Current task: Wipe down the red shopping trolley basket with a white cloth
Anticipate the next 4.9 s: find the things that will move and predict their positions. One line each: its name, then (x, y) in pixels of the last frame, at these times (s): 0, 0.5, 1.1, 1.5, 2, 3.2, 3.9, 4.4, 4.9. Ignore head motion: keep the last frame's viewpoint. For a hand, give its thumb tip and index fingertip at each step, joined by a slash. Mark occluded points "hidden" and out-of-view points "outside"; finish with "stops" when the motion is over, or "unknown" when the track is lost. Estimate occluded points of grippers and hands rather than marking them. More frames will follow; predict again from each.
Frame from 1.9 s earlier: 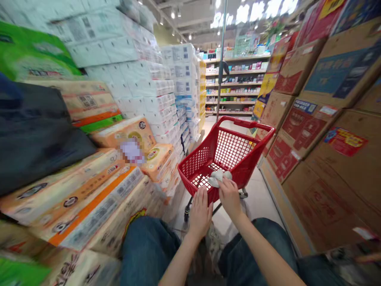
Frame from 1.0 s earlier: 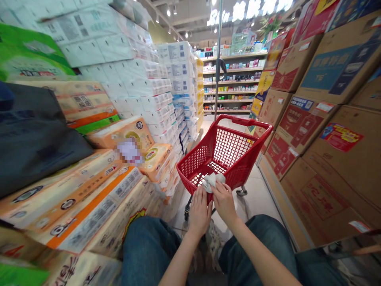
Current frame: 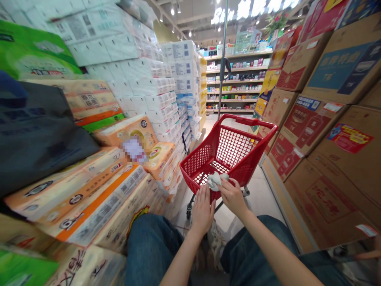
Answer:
white cloth: (217, 180) (229, 169) (241, 159) (216, 181) (241, 160) (215, 182) (215, 183) (238, 161) (219, 179)
right hand: (221, 190)/(212, 183) (231, 178)/(224, 170) (247, 168)/(238, 162) (220, 193)/(210, 183) (244, 169)/(236, 162) (220, 194)/(209, 186) (219, 195)/(209, 185) (243, 171)/(234, 164) (226, 187)/(216, 180)

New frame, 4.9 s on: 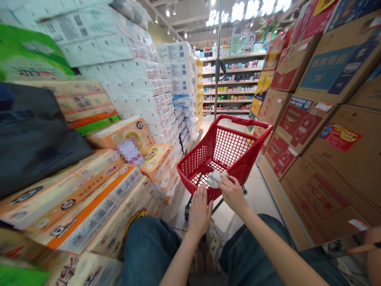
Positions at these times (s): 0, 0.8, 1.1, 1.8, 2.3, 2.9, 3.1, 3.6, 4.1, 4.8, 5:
white cloth: (216, 179) (215, 179) (236, 160) (235, 161) (211, 183) (226, 169) (212, 182) (234, 162) (222, 173) (212, 183) (224, 170)
right hand: (223, 187)/(213, 180) (221, 189)/(211, 182) (239, 167)/(232, 163) (238, 169)/(230, 164) (215, 194)/(205, 186) (228, 179)/(221, 171) (215, 194)/(206, 185) (237, 170)/(230, 165) (230, 182)/(219, 174) (214, 196)/(205, 187) (231, 179)/(222, 172)

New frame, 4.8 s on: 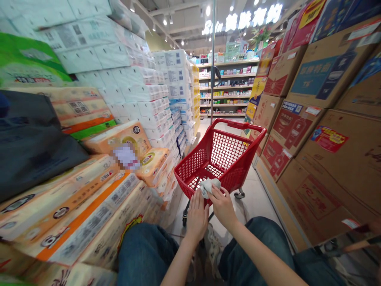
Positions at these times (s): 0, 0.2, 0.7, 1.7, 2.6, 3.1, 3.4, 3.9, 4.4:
white cloth: (209, 187) (221, 174) (209, 187) (210, 187) (211, 185) (221, 174) (212, 183) (218, 176) (228, 166)
right hand: (212, 200)/(202, 191) (228, 182)/(219, 175) (212, 199)/(203, 190) (213, 197)/(204, 190) (215, 194)/(206, 187) (223, 184)/(216, 176) (218, 192)/(208, 184) (221, 185)/(213, 178) (232, 174)/(225, 170)

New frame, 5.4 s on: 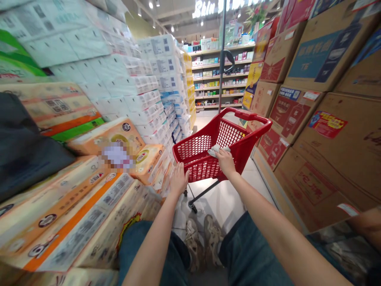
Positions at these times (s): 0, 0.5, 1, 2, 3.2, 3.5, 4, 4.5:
white cloth: (218, 151) (207, 161) (232, 165) (248, 148) (211, 182) (235, 163) (207, 184) (240, 158)
red shopping trolley: (218, 151) (219, 157) (210, 168) (196, 177) (193, 180) (192, 180) stops
left hand: (188, 170)/(184, 163) (189, 169)/(187, 165) (206, 192)/(206, 178) (207, 206)/(203, 188) (204, 209)/(197, 192) (201, 210)/(196, 193) stops
right hand: (219, 156)/(213, 152) (209, 168)/(202, 162) (238, 174)/(228, 167) (253, 158)/(245, 149) (214, 192)/(203, 182) (241, 173)/(228, 165) (212, 195)/(201, 185) (242, 170)/(232, 158)

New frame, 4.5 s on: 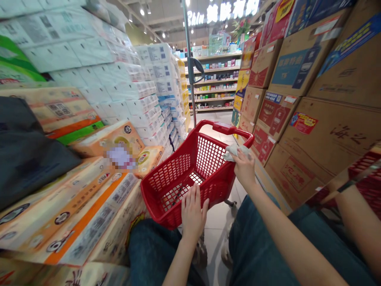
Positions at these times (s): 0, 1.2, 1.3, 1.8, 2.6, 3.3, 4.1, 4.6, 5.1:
white cloth: (236, 153) (224, 160) (223, 161) (233, 153) (222, 162) (233, 153) (221, 163) (236, 150) (211, 172)
right hand: (238, 162)/(229, 153) (227, 168)/(217, 159) (223, 171)/(214, 161) (234, 163)/(226, 153) (224, 172)/(215, 163) (235, 163)/(227, 153) (224, 173)/(216, 165) (240, 160)/(231, 151) (216, 180)/(206, 174)

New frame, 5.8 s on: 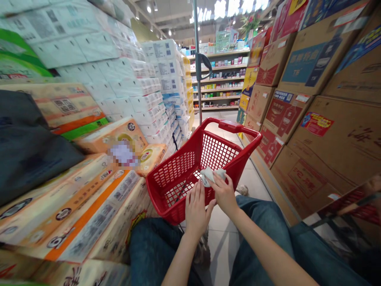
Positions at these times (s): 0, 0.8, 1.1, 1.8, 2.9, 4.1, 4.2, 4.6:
white cloth: (211, 176) (212, 177) (246, 149) (240, 154) (217, 174) (238, 170) (243, 166) (226, 172)
red shopping trolley: (200, 172) (200, 173) (200, 172) (200, 172) (201, 172) (205, 166) stops
left hand: (213, 199)/(204, 182) (213, 200)/(204, 183) (214, 200)/(206, 182) (214, 201)/(206, 183) (215, 201)/(205, 183) (222, 192)/(226, 175) (224, 191)/(227, 175) (223, 183)/(225, 168)
right hand: (215, 186)/(204, 179) (217, 186)/(207, 179) (251, 158)/(242, 150) (243, 165)/(234, 156) (219, 183)/(210, 174) (232, 177)/(231, 169) (239, 169)/(236, 165) (223, 174)/(220, 172)

